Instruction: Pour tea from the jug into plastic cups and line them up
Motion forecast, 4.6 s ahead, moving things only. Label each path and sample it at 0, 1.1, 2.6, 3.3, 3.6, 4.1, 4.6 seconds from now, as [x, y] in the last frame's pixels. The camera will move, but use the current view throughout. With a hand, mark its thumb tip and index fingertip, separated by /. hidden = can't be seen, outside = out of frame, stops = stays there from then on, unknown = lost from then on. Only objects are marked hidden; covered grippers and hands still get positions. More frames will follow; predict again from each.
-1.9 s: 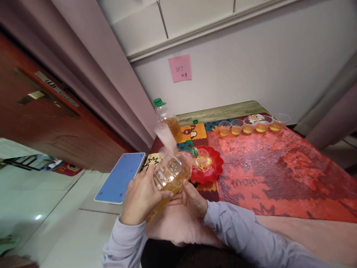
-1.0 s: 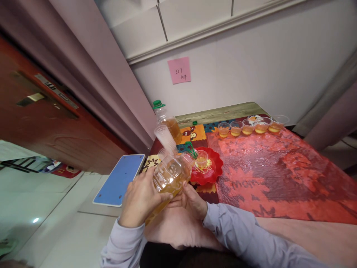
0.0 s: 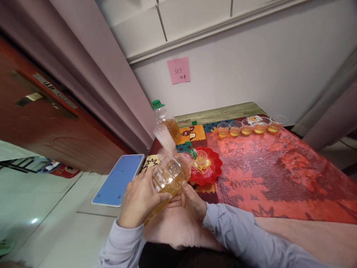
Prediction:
clear tea jug with green handle: [168, 178] [153, 173] [150, 177] stops
clear plastic cup: [201, 159] [201, 159] [199, 160] [205, 130] [209, 129] [210, 130] [210, 131]
left hand: [165, 193]/[157, 170] [158, 180]/[143, 168] [161, 188]/[145, 180] stops
right hand: [183, 181]/[169, 183] [180, 186]/[173, 174] [197, 164]/[198, 152] [202, 133]/[208, 127] [206, 130]/[212, 124] [207, 132]/[214, 127] [187, 133]/[189, 131]

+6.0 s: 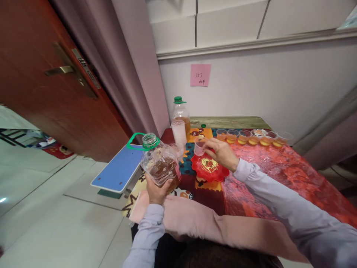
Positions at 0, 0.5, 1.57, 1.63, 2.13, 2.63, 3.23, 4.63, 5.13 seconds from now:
clear tea jug with green handle: [161, 165] [160, 165] [160, 165] [161, 166] [177, 168] [175, 177] [178, 173] [181, 170] [181, 169]
clear plastic cup: [200, 147] [208, 157] stops
left hand: [171, 178]/[154, 169] [171, 178]/[154, 168] [172, 177]/[152, 165] [172, 176]/[153, 165] [182, 183]/[164, 163] [173, 189]/[162, 165] [177, 183]/[169, 161] [178, 178]/[170, 156] [179, 179]/[170, 155]
right hand: [203, 149]/[202, 151] [214, 161]/[210, 156] [196, 168]/[199, 157] [190, 173]/[191, 162] [190, 180]/[190, 162] [195, 174]/[185, 169] [198, 169]/[185, 171] [201, 167]/[186, 170] [201, 167]/[187, 170]

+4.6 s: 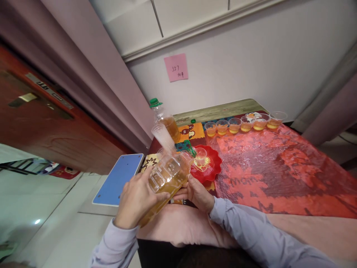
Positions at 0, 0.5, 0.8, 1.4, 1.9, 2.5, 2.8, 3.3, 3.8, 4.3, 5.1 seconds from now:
clear tea jug with green handle: [166, 180] [166, 179] [166, 179] [166, 178] [166, 179] [166, 179] [166, 179] [166, 179] [166, 178] [150, 175] [149, 175]
left hand: [164, 191]/[153, 167] [164, 191]/[153, 167] [164, 191]/[154, 167] [164, 191]/[154, 167] [164, 191]/[155, 166] [164, 191]/[154, 166] [164, 192]/[154, 166] [165, 192]/[155, 165] [164, 191]/[155, 166] [155, 184]/[139, 171] [161, 183]/[141, 175]
right hand: [186, 173]/[175, 178] [187, 173]/[175, 178] [186, 173]/[174, 178] [187, 174]/[175, 178] [187, 173]/[174, 177] [187, 173]/[174, 177] [188, 173]/[175, 177] [188, 173]/[175, 177] [187, 173]/[175, 177] [187, 178]/[178, 182] [176, 194]/[176, 198]

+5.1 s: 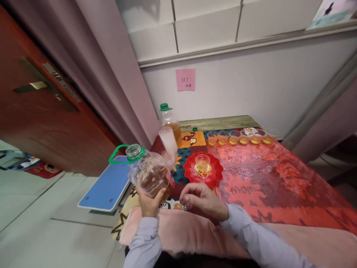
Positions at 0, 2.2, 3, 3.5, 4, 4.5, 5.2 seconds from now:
clear plastic cup: [202, 164] [280, 146] stops
clear plastic cup: hidden hidden hidden [170, 158] [168, 155] [202, 162] [201, 164]
right hand: [185, 194]/[182, 200] [273, 142]/[288, 136] [205, 147]/[203, 148] [172, 163]/[172, 165] [171, 156]/[171, 157] [205, 166]/[206, 167] [200, 169]/[204, 151]

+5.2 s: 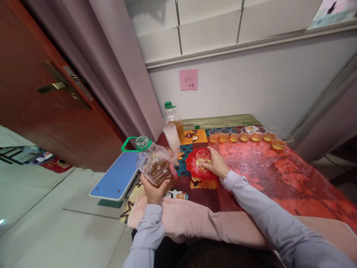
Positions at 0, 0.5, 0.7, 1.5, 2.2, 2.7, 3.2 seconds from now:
clear tea jug with green handle: [156, 167] [157, 166] [161, 169] [168, 176] [171, 174] stops
left hand: [168, 177]/[147, 168] [168, 175]/[150, 168] [169, 180]/[150, 169] [167, 189]/[157, 169] [170, 184]/[162, 164] [170, 181]/[165, 160] [171, 180]/[165, 160]
right hand: [201, 163]/[205, 147] [192, 168]/[198, 153] [178, 182]/[180, 164] [183, 178]/[174, 176] [186, 173]/[177, 174] [188, 172]/[176, 173] [188, 171]/[176, 173]

